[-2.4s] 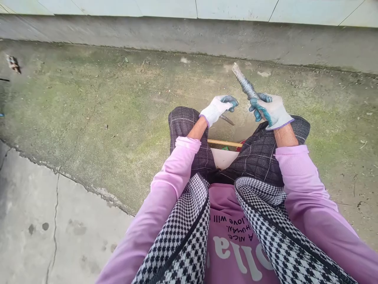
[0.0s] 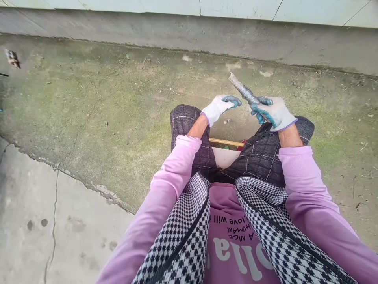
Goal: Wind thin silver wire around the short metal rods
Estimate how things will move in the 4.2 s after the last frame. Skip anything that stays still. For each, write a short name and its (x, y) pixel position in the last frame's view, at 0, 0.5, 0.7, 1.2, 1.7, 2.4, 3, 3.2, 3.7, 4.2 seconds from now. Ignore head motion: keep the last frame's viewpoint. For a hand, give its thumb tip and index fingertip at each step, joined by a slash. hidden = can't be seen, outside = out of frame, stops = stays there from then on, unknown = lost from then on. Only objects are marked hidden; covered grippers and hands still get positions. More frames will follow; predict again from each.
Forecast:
short rod thickly wound with silver wire: (247, 95) (250, 93) (251, 90) (254, 88) (262, 83) (246, 104) (246, 93) (251, 90) (239, 119) hidden
short rod thinly wound with silver wire: (227, 121) (223, 119) (225, 126) (230, 126) (227, 121) (221, 127) (224, 121) (226, 123) (225, 123) (223, 124)
left hand: (236, 107)/(238, 105) (240, 103)/(239, 103) (233, 92)/(234, 93) (243, 107)/(241, 106) (238, 108)/(238, 107) (240, 112)/(237, 112) (246, 106)/(239, 105) (242, 108)/(238, 105) (233, 115)/(235, 114) (229, 117)/(230, 114)
right hand: (244, 108)/(250, 107) (247, 106)/(252, 105) (246, 103)/(253, 103) (250, 101)/(255, 101) (255, 100)/(255, 101) (247, 117)/(251, 116) (243, 106)/(246, 105) (246, 102)/(247, 102) (246, 132)/(251, 129) unknown

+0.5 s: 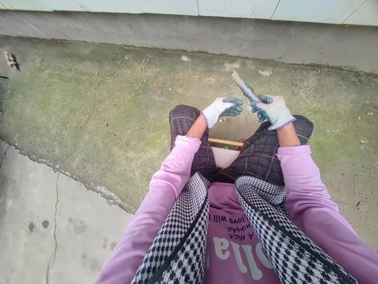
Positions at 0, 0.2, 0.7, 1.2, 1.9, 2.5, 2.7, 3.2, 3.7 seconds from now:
short rod thickly wound with silver wire: (249, 92) (250, 90) (253, 88) (260, 83) (246, 104) (246, 93) (250, 89) (238, 119) hidden
short rod thinly wound with silver wire: (223, 119) (225, 126) (230, 126) (226, 121) (221, 127) (224, 121) (225, 123) (225, 123) (222, 124)
left hand: (239, 102)/(239, 102) (232, 92)/(233, 93) (242, 107)/(241, 105) (237, 108)/(237, 107) (240, 112)/(236, 112) (245, 105)/(238, 104) (242, 108)/(238, 105) (232, 115)/(234, 114) (228, 117)/(230, 113)
right hand: (246, 105)/(252, 105) (245, 103)/(252, 103) (250, 101)/(254, 101) (254, 100)/(254, 101) (246, 116)/(250, 116) (242, 105)/(246, 104) (245, 102)/(246, 101) (245, 131)/(251, 128) unknown

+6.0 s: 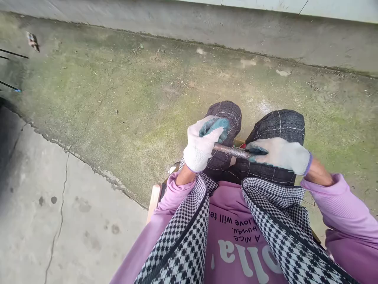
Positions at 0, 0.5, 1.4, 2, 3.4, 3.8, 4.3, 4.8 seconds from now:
short rod thickly wound with silver wire: (245, 139) (238, 166) stops
thin silver wire strand: hidden hidden (252, 125) (250, 131) (245, 133) (242, 129) (244, 132) hidden
left hand: (227, 123)/(225, 124) (229, 111)/(225, 118) (246, 137)/(241, 140) (240, 132)/(235, 136) (243, 130)/(234, 132) (242, 130)/(233, 133) (246, 137)/(237, 134) (246, 139)/(239, 137)

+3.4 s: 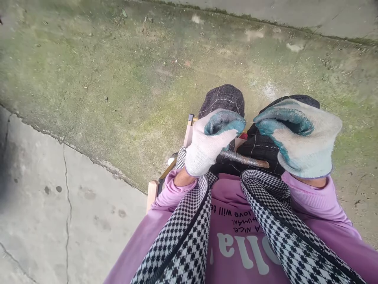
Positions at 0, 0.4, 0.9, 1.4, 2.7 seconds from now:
left hand: (247, 123)/(236, 124) (245, 122)/(234, 125) (249, 130)/(239, 127) (249, 133)/(242, 130) (245, 111)/(239, 97)
right hand: (260, 121)/(253, 123) (253, 127)/(246, 123) (252, 126)/(247, 126) (256, 118)/(253, 115) (234, 112)/(238, 116)

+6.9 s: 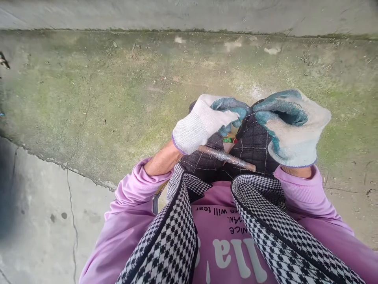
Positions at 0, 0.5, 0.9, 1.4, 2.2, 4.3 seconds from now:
thin silver wire strand: (250, 113) (246, 116) (246, 119) (246, 122) stops
left hand: (242, 111)/(243, 115) (237, 122)/(236, 128) (237, 126)/(240, 130) (236, 127)/(238, 133) (243, 126)/(232, 136) (240, 134)/(241, 136)
right hand: (258, 113)/(251, 115) (253, 118)/(246, 119) (254, 121)/(245, 120) (251, 124)/(242, 117) (247, 134)/(246, 117) (249, 131)/(243, 130)

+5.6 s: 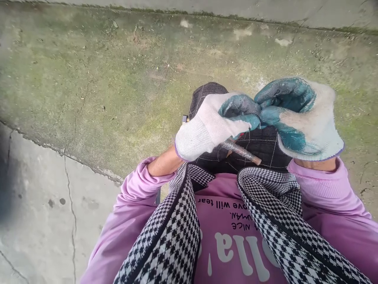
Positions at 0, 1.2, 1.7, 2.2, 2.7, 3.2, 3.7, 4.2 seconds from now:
left hand: (272, 122)/(253, 122) (248, 115)/(252, 114) (247, 121)/(250, 115) (250, 119)/(236, 128) (246, 126)/(241, 130) (248, 129)/(236, 130) (243, 123)/(244, 125) (245, 120)/(241, 118)
right hand: (251, 111)/(256, 101) (246, 121)/(261, 121) (257, 125)/(252, 125) (244, 131)/(257, 139) unknown

